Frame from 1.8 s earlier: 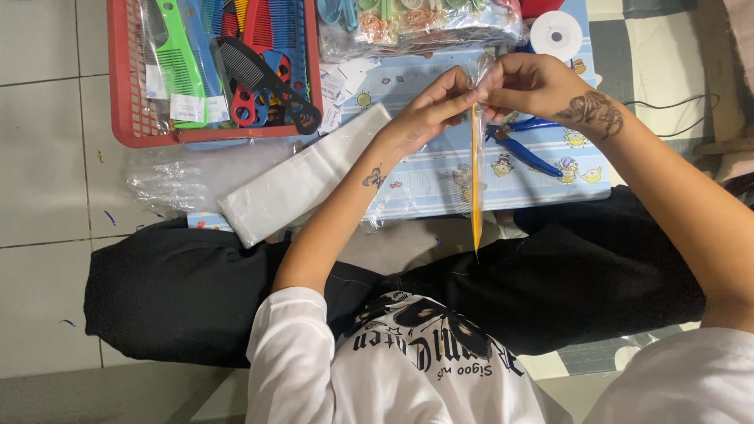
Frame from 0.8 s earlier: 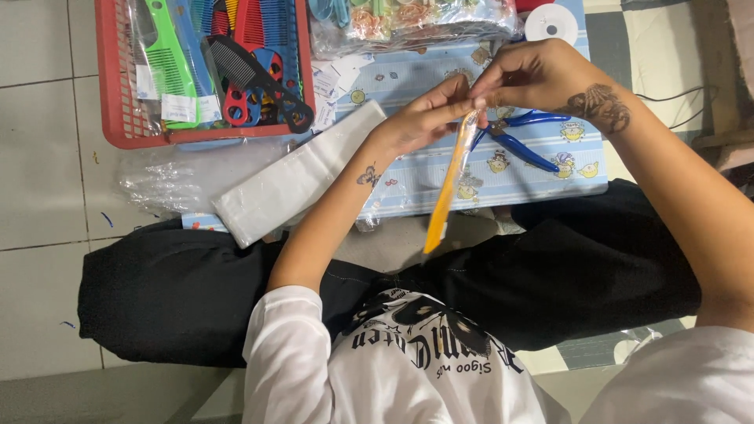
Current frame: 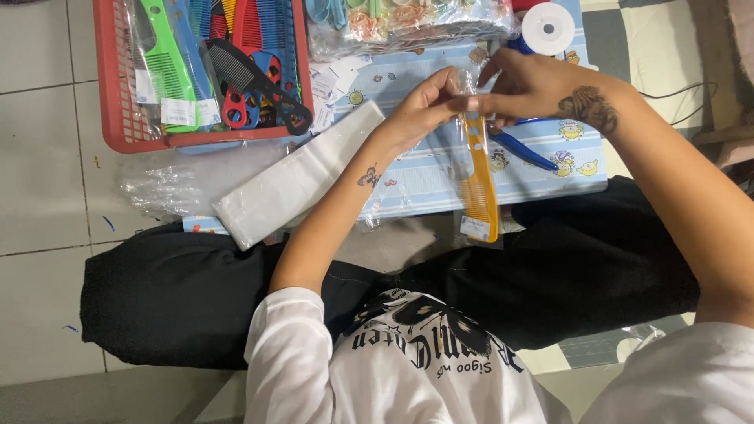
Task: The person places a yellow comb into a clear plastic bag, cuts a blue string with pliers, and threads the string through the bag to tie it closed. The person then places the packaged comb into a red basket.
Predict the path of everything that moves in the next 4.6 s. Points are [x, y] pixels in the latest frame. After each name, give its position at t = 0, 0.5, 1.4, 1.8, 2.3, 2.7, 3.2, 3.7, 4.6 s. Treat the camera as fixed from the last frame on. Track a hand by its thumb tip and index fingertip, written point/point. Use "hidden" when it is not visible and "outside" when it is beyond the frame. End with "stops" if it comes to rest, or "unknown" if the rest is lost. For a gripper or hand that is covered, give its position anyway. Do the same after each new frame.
yellow comb in clear plastic bag: [478, 171] [471, 162] [469, 169] [469, 169] [456, 184] [452, 186] [444, 185] [441, 184] [443, 176]
left hand: [471, 105]/[454, 101] [468, 92]/[458, 91] [469, 102]/[447, 97] [468, 105]/[452, 103] [477, 126]/[462, 120] [477, 123]/[465, 121] [471, 117]/[468, 112] [472, 123]/[461, 114] [466, 107]/[451, 102]
right hand: [472, 113]/[481, 85] [472, 91]/[486, 120] [473, 94]/[480, 97] [480, 104]/[473, 102] [485, 124]/[453, 80] [493, 108]/[479, 106] [492, 93]/[461, 79] [485, 119]/[464, 114] [479, 96]/[475, 91]

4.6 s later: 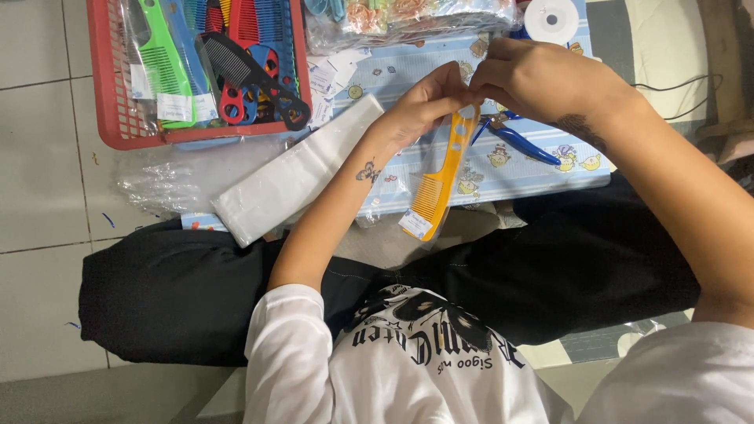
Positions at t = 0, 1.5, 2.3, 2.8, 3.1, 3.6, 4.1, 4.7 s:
yellow comb in clear plastic bag: [445, 172] [436, 172] [422, 168] [450, 164] [457, 164] [456, 164] [450, 165] [449, 166]
left hand: [470, 101]/[454, 96] [472, 103]/[483, 111] [469, 96]/[472, 114] [472, 88]/[491, 98] [472, 90]/[493, 84] [475, 94]/[492, 93] [471, 91]/[486, 89] [475, 93]/[477, 63]
right hand: [483, 90]/[479, 85] [489, 101]/[475, 96] [524, 87]/[514, 81] [495, 129]/[488, 125] [501, 108]/[498, 97] [493, 99]/[488, 97] [489, 92]/[481, 97] [487, 104]/[473, 96]

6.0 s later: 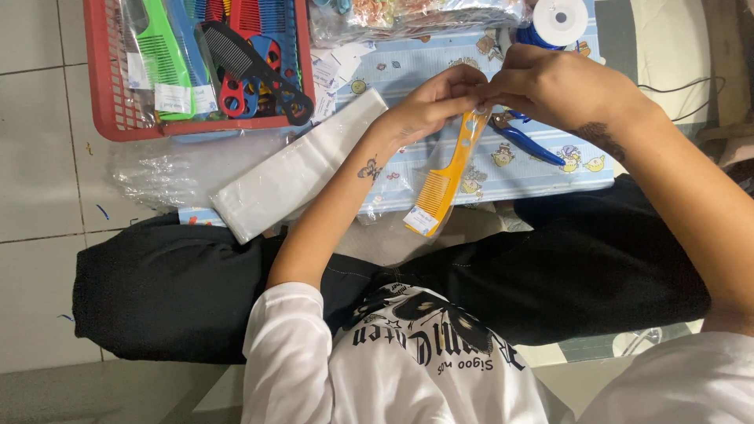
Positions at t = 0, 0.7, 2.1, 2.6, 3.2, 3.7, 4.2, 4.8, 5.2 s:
yellow comb in clear plastic bag: [452, 168] [447, 165] [469, 168] [455, 165] [456, 174] [456, 172] [440, 181] [422, 169] [411, 183]
short blue twist tie: hidden hidden [480, 72] [480, 79] [485, 98] [493, 81] hidden hidden hidden
left hand: [476, 102]/[485, 85] [469, 82]/[502, 122] [474, 106]/[485, 92] [478, 104]/[473, 106] [488, 120]/[483, 116] [490, 96]/[489, 107] [509, 111]/[504, 112] [496, 104]/[484, 111] [491, 110]/[493, 103]
right hand: [499, 101]/[482, 91] [491, 102]/[474, 91] [490, 87]/[488, 79] [497, 95]/[491, 84] [500, 100]/[502, 111] [505, 94]/[504, 92] [519, 109]/[521, 97] [506, 115]/[509, 98] [508, 99]/[508, 101]

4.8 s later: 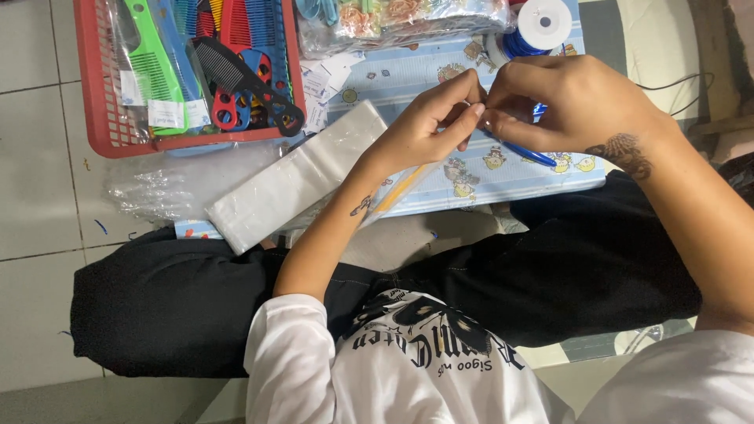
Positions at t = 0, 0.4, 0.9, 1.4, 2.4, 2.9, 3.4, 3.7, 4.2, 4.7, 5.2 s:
yellow comb in clear plastic bag: [412, 177] [401, 190] [388, 207] [375, 223] [394, 188] [386, 190] [392, 198] [401, 192] [417, 194] [422, 177] [429, 189]
short blue twist tie: hidden hidden hidden hidden [469, 117] [470, 121] [472, 114] [481, 112] [487, 102] [484, 111] [480, 120]
left hand: [481, 111]/[469, 119] [477, 117]/[479, 111] [451, 125]/[484, 125] [447, 131]/[478, 126] [464, 123]/[454, 125] [463, 130]/[451, 129] [466, 125]/[462, 117] [472, 119]/[463, 113] [469, 109]/[468, 107] [468, 114]/[476, 112] [478, 113]/[470, 113]
right hand: [493, 121]/[495, 105] [494, 106]/[494, 108] [485, 107]/[477, 110] [486, 115]/[473, 122] [489, 129]/[509, 119] [492, 128]/[504, 128] [489, 126]/[507, 121] [494, 126]/[502, 109] [500, 116]/[522, 109] [489, 119]/[504, 115] [493, 124]/[499, 124]

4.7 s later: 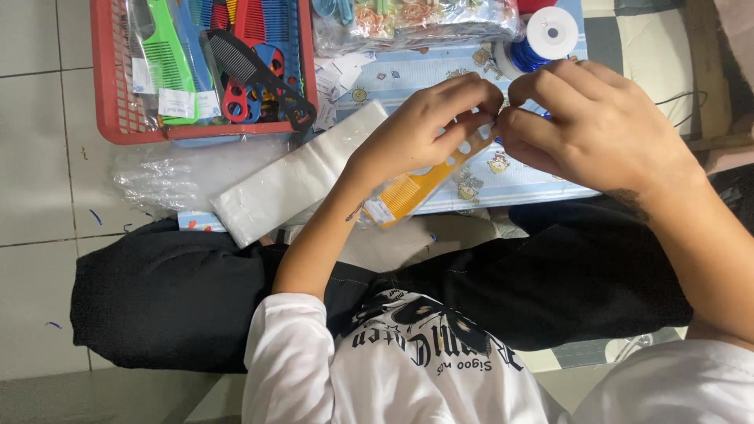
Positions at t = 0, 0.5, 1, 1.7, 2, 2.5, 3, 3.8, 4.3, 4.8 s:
yellow comb in clear plastic bag: [434, 177] [440, 189] [440, 185] [456, 182] [480, 195] [448, 206] [472, 207] [427, 210] [393, 198] [397, 181]
short blue twist tie: [497, 115] [494, 123] [496, 121] [499, 117] [497, 118] [493, 120] [490, 121] [484, 122] [495, 153] [489, 139]
left hand: [482, 117]/[490, 116] [491, 117]/[483, 116] [482, 123]/[492, 116] [493, 128]/[496, 116] [496, 132]/[499, 117] [489, 121]/[479, 115] [493, 127]/[506, 131] [474, 121]/[449, 135] [488, 151]/[495, 164] [480, 139]/[489, 149]
right hand: [502, 123]/[517, 120] [506, 128]/[512, 128] [492, 137]/[509, 131] [515, 130]/[509, 115] [526, 126]/[510, 108] [509, 126]/[505, 110] [509, 120]/[511, 110] [495, 118]/[492, 106] [510, 152]/[495, 123] [502, 144]/[494, 123]

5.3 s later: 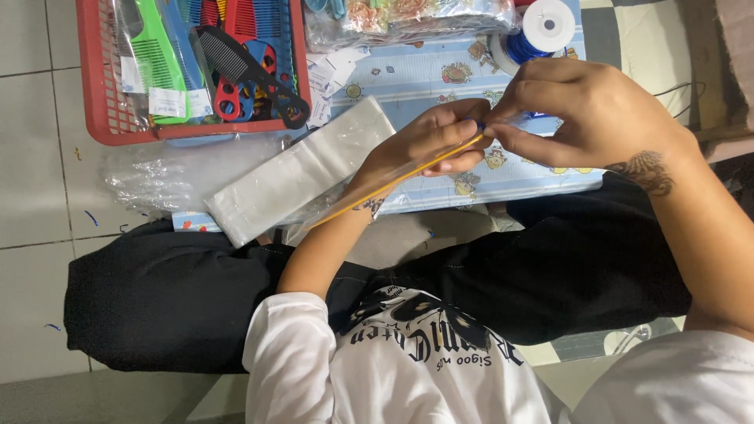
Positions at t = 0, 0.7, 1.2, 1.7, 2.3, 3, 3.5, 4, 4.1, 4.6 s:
yellow comb in clear plastic bag: [396, 181] [414, 205] [394, 218] [495, 102] [397, 198] [503, 101] [406, 197] [425, 179] [423, 176] [439, 162]
short blue twist tie: [481, 128] [481, 121] hidden hidden hidden hidden [478, 112] [487, 113] [488, 115] [496, 103]
left hand: [474, 126]/[482, 141] [489, 145]/[457, 138] [450, 115]/[488, 98] [434, 134]/[469, 138] [466, 123]/[464, 107] [444, 129]/[501, 98] [466, 123]/[474, 109] [476, 123]/[476, 117] [476, 121]/[484, 119] [488, 113]/[485, 88]
right hand: [494, 134]/[497, 119] [498, 126]/[495, 114] [491, 118]/[485, 105] [477, 115]/[475, 113] [496, 124]/[482, 96] [479, 140]/[483, 112] [485, 125]/[484, 120] [498, 123]/[493, 120] [497, 126]/[495, 122] [502, 112]/[503, 110]

